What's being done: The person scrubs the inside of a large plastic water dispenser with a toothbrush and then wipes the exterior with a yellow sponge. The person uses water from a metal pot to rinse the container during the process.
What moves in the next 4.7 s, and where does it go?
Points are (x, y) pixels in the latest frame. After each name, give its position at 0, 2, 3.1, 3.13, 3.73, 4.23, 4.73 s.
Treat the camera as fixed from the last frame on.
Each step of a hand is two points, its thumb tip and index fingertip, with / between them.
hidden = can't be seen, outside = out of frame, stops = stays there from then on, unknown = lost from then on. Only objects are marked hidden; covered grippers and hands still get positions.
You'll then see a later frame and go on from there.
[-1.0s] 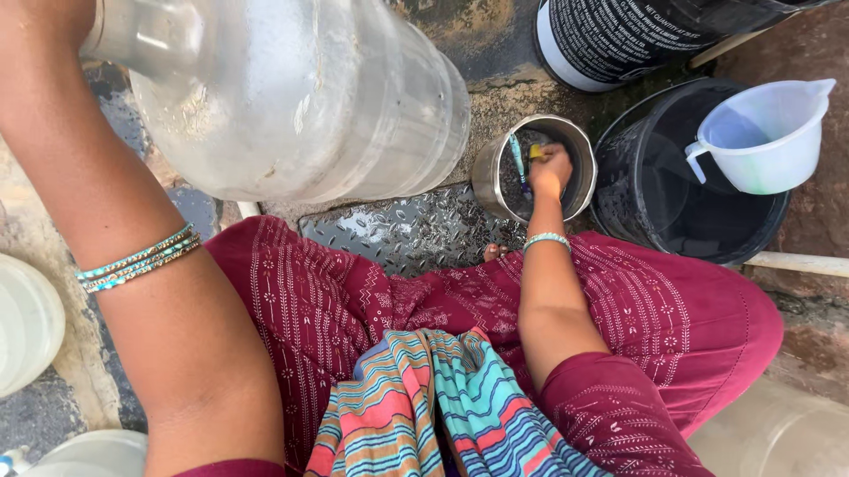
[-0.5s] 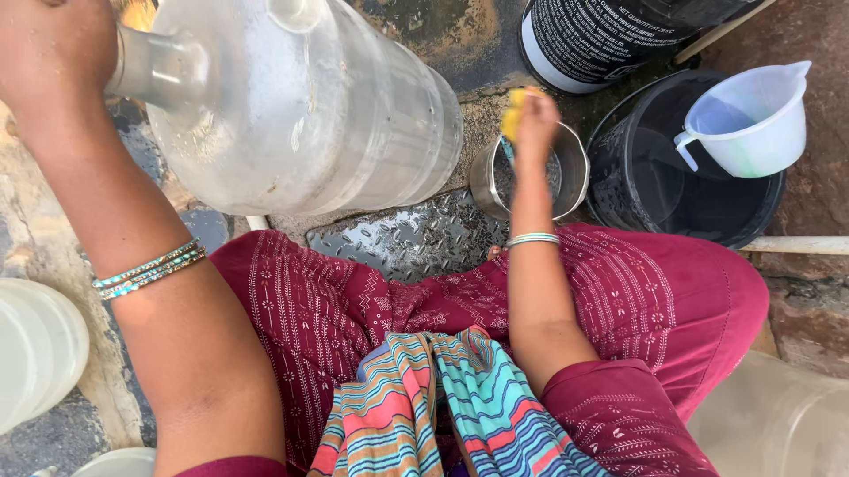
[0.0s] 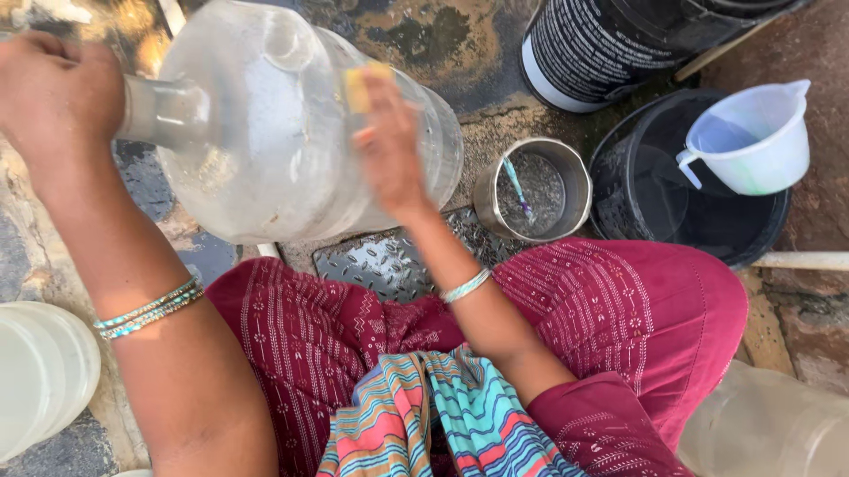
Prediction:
large clear plastic water jug: (302, 126) hidden (283, 131) (284, 131) (289, 140) (295, 134) (307, 130)
yellow sponge: (363, 87) (357, 100) (313, 101) (335, 94) (311, 100) (293, 71) (273, 41)
right hand: (376, 135)/(386, 92) (367, 160)/(364, 112) (369, 172)/(343, 108) (371, 169)/(347, 106) (352, 176)/(326, 110) (393, 142)/(386, 86) (301, 68)/(276, 46)

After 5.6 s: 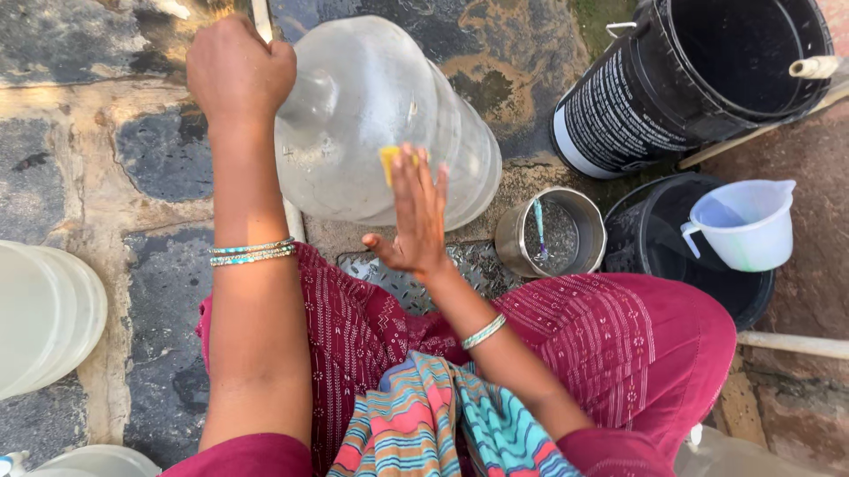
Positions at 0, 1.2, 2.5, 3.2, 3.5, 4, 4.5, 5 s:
large clear plastic water jug: (382, 126) (405, 163) (384, 124) (378, 124) (380, 121) (391, 131) (390, 138) (389, 143)
yellow sponge: (394, 164) (392, 77) (499, 141) (411, 106) (502, 156) (503, 158) (458, 105) (389, 113)
left hand: (271, 47)/(257, 51) (319, 57)/(306, 58) (236, 49)/(232, 41) (219, 64)/(225, 56) (218, 57)/(222, 51) (250, 50)/(231, 52) (246, 53)/(228, 55) (237, 56)/(222, 66)
right hand: (366, 239)/(393, 165) (362, 148)/(380, 92) (497, 154)/(501, 131) (422, 177)/(426, 121) (502, 163)/(502, 151) (538, 160)/(497, 153) (460, 148)/(459, 115) (392, 179)/(402, 127)

